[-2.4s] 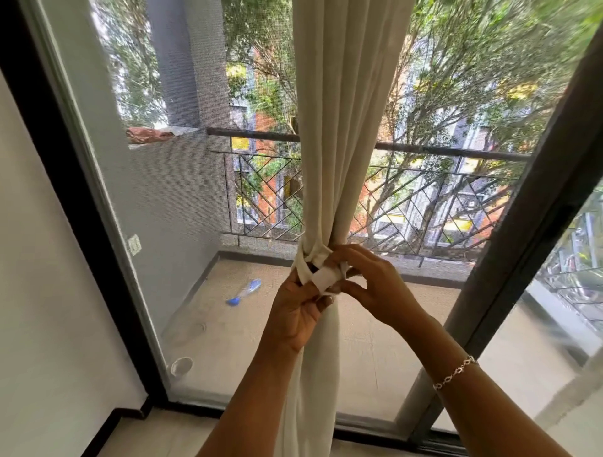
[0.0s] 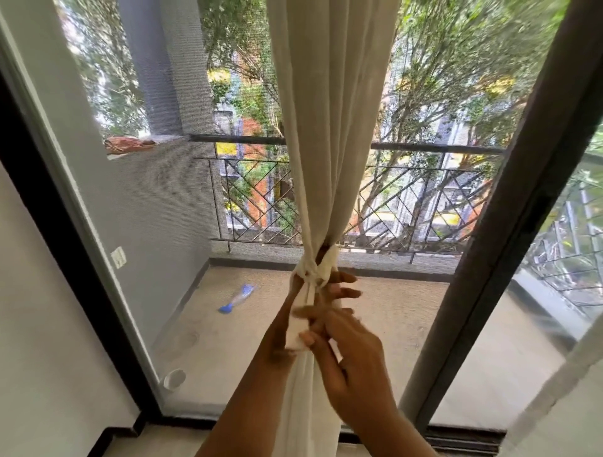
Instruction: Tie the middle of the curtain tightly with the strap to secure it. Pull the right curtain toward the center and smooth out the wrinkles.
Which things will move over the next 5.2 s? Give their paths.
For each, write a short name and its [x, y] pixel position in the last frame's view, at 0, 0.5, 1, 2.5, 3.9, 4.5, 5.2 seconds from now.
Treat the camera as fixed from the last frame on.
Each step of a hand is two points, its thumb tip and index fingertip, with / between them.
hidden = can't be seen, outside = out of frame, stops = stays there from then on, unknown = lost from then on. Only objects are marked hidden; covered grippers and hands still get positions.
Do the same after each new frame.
cream sheer curtain: hidden hidden [312, 190] [310, 174] hidden hidden hidden
cream fabric tie strap: [309, 287] [308, 291] [305, 296] [295, 267] hidden [322, 268] hidden
right hand: [304, 327]/[301, 330] [288, 354]/[296, 371] [310, 331]/[306, 349] [303, 251]/[309, 234] [392, 175]/[444, 105] outside outside

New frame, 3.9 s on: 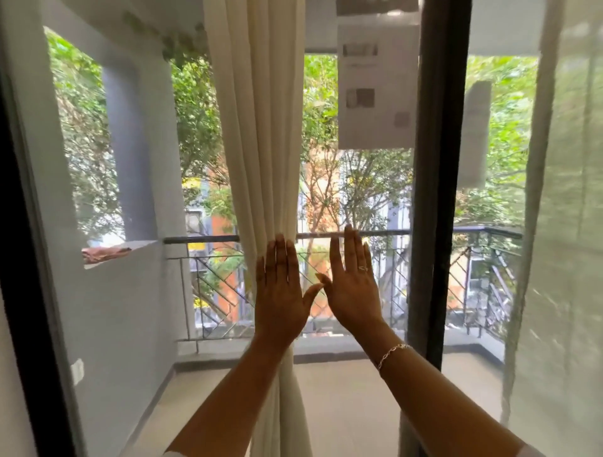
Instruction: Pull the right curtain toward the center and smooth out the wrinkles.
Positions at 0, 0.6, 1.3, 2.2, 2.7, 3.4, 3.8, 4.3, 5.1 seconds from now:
cream sheer curtain: [563, 254] [563, 254] [563, 254] [563, 254] [563, 254] outside outside outside outside
left hand: [319, 274]/[285, 238] [442, 286]/[406, 248] [594, 263]/[546, 230] outside/[592, 122] outside outside/[579, 0] outside outside outside
right hand: [318, 269]/[336, 231] [446, 277]/[469, 245] outside outside outside outside outside outside outside

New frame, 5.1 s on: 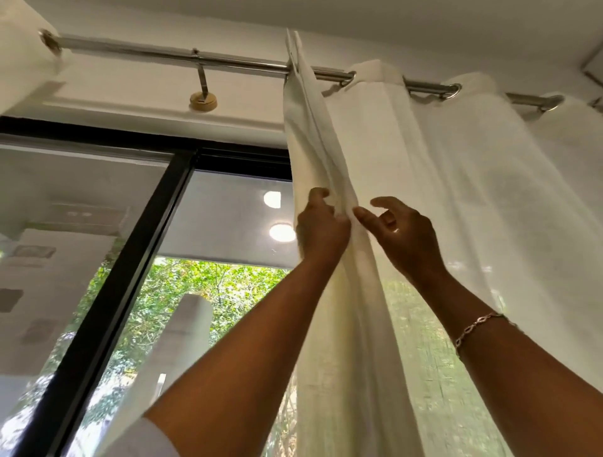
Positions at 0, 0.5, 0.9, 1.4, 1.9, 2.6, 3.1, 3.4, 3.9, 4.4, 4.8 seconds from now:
cream sheer curtain: [424, 330] [388, 334] [388, 332] [412, 315] [393, 312] [327, 322] [385, 324] [453, 327] outside outside outside
left hand: [342, 212]/[329, 190] [309, 198]/[284, 204] [310, 189]/[285, 184] [301, 203]/[297, 191] [301, 199]/[302, 184] [272, 176]/[277, 182] [314, 216]/[317, 200] [372, 211]/[386, 200] [537, 200]/[537, 194] [558, 222]/[570, 216] [505, 233]/[474, 216]
right hand: [355, 206]/[367, 200] [374, 218]/[363, 204] [412, 197]/[441, 195] [380, 187]/[377, 192] [320, 156]/[320, 164] [264, 143]/[258, 144] [301, 157]/[320, 139] [363, 158]/[357, 156] [530, 165]/[529, 155] [547, 186]/[531, 185] [542, 196]/[535, 195]

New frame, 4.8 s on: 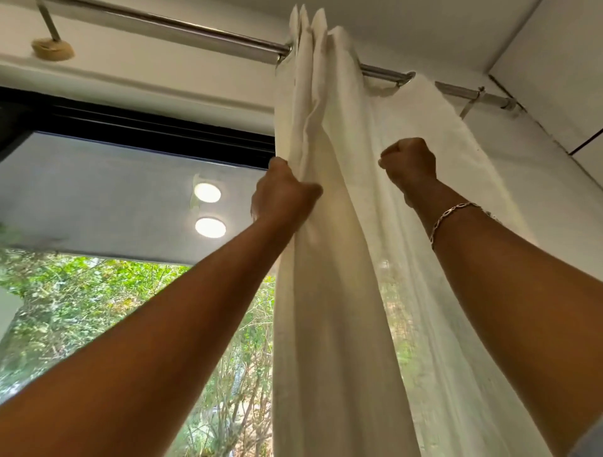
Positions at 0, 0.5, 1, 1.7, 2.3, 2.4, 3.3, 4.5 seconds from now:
cream sheer curtain: [377, 330] [354, 316] [348, 303] [325, 303] [392, 298] [396, 297] [383, 292] [315, 303]
left hand: [318, 187]/[295, 170] [314, 198]/[294, 174] [284, 184]/[296, 156] [347, 159]/[340, 157] [356, 168]/[337, 161] [369, 174]/[337, 162] [342, 155]/[339, 156] [335, 189]/[313, 183]
right hand: [385, 156]/[384, 157] [348, 187]/[370, 189] [406, 147]/[403, 160] [298, 94]/[305, 105] [464, 154]/[468, 152] [486, 177]/[499, 177] [433, 124]/[425, 133] [323, 106]/[336, 121]

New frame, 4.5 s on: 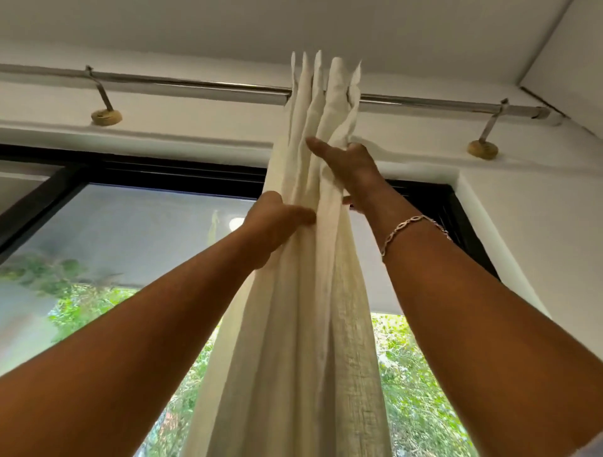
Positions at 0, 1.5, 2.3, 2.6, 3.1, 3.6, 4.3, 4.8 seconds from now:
cream sheer curtain: [301, 339] [434, 420] [360, 453] outside outside outside outside outside
left hand: [318, 216]/[301, 212] [425, 215]/[421, 205] outside outside outside outside outside outside
right hand: [303, 138]/[325, 150] [416, 186]/[410, 179] outside/[407, 426] [506, 438]/[476, 434] outside/[350, 453] outside/[306, 385] outside [309, 440]/[362, 387]

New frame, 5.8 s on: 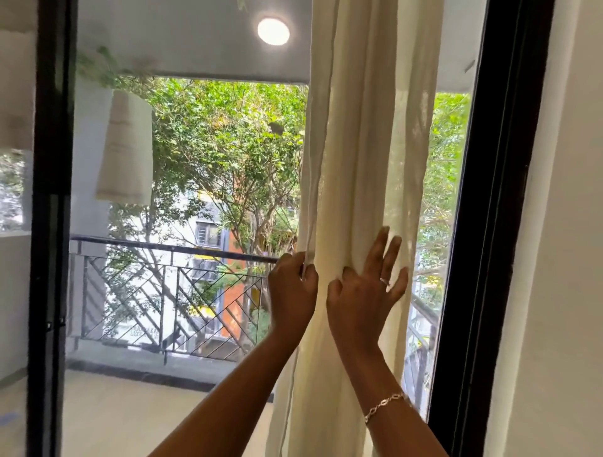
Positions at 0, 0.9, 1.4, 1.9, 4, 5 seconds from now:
cream sheer curtain: [356, 226] [342, 260] [347, 261] [345, 258] [344, 275] [351, 291]
left hand: [306, 259]/[311, 273] [304, 339]/[309, 349] [304, 340]/[304, 362] [296, 347]/[301, 361] [320, 356]/[318, 366] [326, 363]/[322, 379]
right hand: [343, 281]/[340, 283] [315, 361]/[318, 343] [317, 374]/[322, 354] [320, 358]/[316, 346] [315, 384]/[318, 363] [378, 379]/[379, 384]

